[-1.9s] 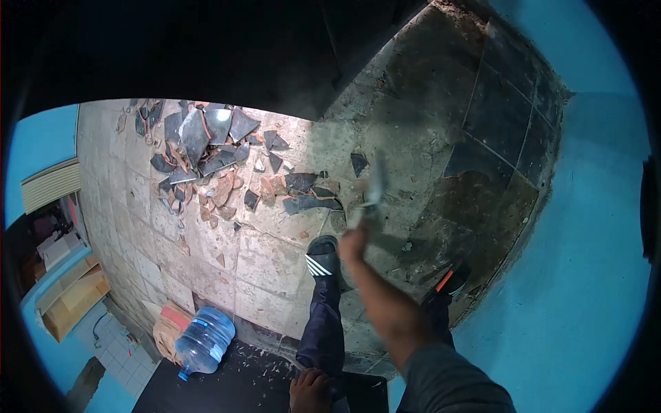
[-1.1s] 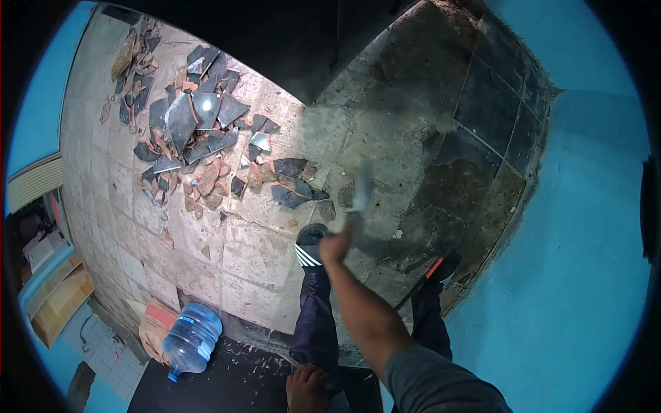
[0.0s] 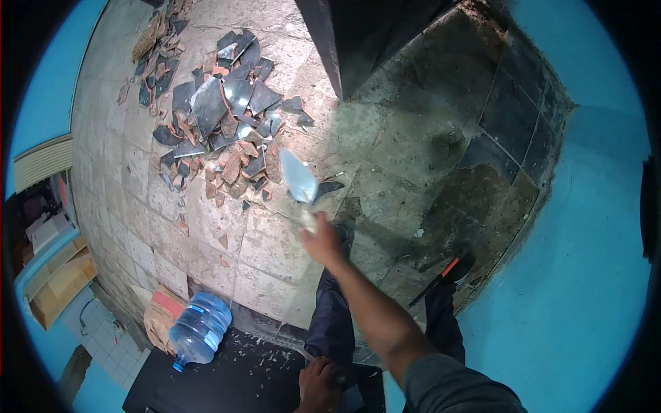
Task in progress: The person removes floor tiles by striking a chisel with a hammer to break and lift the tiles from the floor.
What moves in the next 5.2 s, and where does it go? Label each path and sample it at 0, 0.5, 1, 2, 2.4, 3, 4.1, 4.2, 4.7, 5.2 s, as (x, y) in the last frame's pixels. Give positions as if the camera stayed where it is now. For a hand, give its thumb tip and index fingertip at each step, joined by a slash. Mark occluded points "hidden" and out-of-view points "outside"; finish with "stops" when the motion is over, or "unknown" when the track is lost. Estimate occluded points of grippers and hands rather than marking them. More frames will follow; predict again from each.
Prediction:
steel trowel with pale handle: (302, 188) (400, 221) (278, 144) (536, 132) (517, 112) (484, 95) (310, 169) (323, 179) (327, 156) (384, 164)
chisel with round hand guard: (337, 374) (329, 375) (317, 373) (378, 366) (397, 360) (385, 363) (343, 374) (340, 373) (339, 370) (345, 370)
long dark tile shard: (326, 189) (326, 189) (255, 129) (245, 137) stops
left hand: (339, 381)/(338, 367) (336, 386)/(335, 369) (327, 383)/(327, 367) (386, 370)/(382, 362) (409, 366)/(400, 356) (396, 370)/(397, 358) (352, 383)/(354, 367) (351, 382)/(353, 366) (348, 381)/(348, 366) (354, 379)/(354, 364)
right hand: (305, 232)/(315, 214) (412, 214)/(413, 203) (296, 144)/(306, 129) (533, 163)/(539, 154) (522, 145)/(526, 130) (488, 133)/(494, 118) (332, 215)/(337, 191) (332, 232)/(342, 210) (328, 199)/(337, 180) (374, 211)/(388, 193)

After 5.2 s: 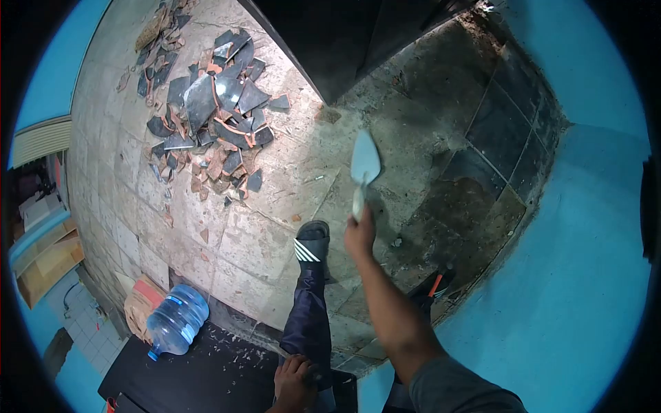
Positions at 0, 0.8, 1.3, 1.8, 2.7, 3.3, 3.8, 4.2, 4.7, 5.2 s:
steel trowel with pale handle: (364, 170) (292, 242) (242, 188) (252, 216) stops
claw hammer with orange and black handle: (435, 286) (435, 286) (435, 286) (435, 286) (440, 278) (465, 398) (471, 393) (476, 390) (481, 386) (474, 367)
chisel with round hand guard: (306, 372) (290, 367) (282, 363) (309, 372) (339, 375) (230, 368) hidden hidden hidden hidden
left hand: (314, 381)/(315, 367) (303, 382)/(302, 364) (294, 382)/(292, 363) (316, 382)/(315, 368) (348, 387)/(346, 371) (242, 384)/(229, 355) unknown
right hand: (347, 217)/(363, 199) (302, 248)/(308, 235) (241, 200)/(251, 190) (313, 266)/(318, 254) (427, 298)/(428, 301) outside unknown

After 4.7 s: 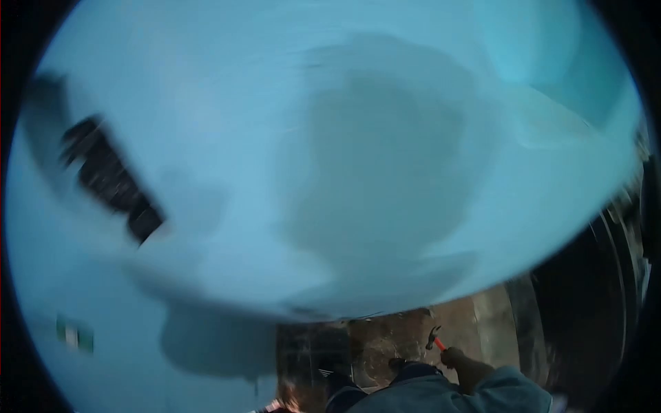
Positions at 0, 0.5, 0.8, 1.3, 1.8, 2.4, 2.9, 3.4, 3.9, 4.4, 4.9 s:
claw hammer with orange and black handle: (440, 345) (416, 405) outside outside (348, 409) (387, 398) (386, 390) (384, 388) (397, 370) (407, 371) (396, 375)
chisel with round hand guard: hidden hidden (294, 328) (358, 339) (373, 346) (388, 367) stops
left hand: (315, 395)/(315, 397) (289, 332)/(287, 330) (300, 334)/(299, 329) (362, 346)/(361, 345) (376, 351)/(374, 353) (388, 370)/(386, 370) (391, 370)/(388, 371) (389, 368)/(386, 369) stops
right hand: (442, 360)/(445, 360) (403, 410)/outside outside outside (342, 407)/(341, 411) (383, 399)/(379, 401) (384, 391)/(382, 391) (384, 388)/(383, 388) (400, 374)/(407, 372) (412, 374)/(419, 372) (398, 379)/(403, 379)

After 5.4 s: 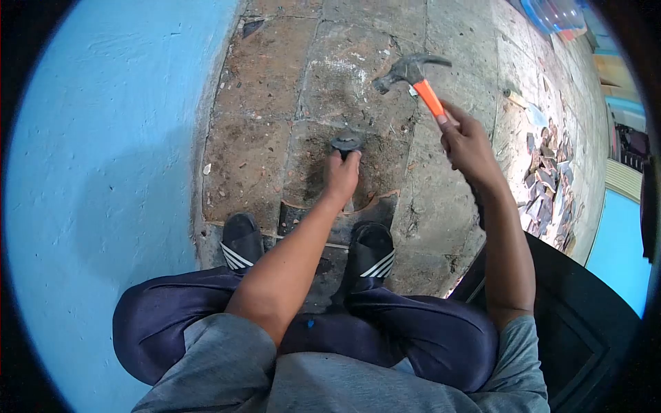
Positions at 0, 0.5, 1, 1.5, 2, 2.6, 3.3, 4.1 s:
claw hammer with orange and black handle: (435, 108) (398, 128) (482, 36) (430, 116) (429, 115) (460, 100) (429, 124) (437, 118)
chisel with round hand guard: (345, 152) (342, 152) (343, 153) (352, 151) (339, 148) (347, 153) (348, 156) (324, 143)
left hand: (356, 153)/(355, 158) (352, 153)/(351, 156) (354, 156)/(353, 162) (364, 151)/(362, 153) (352, 151)/(350, 159) (358, 160)/(354, 169) (359, 161)/(355, 164) (338, 148)/(337, 153)
right hand: (442, 117)/(441, 102) (411, 134)/(403, 112) (467, 53)/(468, 30) (435, 128)/(434, 118) (430, 126)/(428, 121) (452, 116)/(452, 106) (455, 129)/(453, 121) (440, 127)/(437, 123)

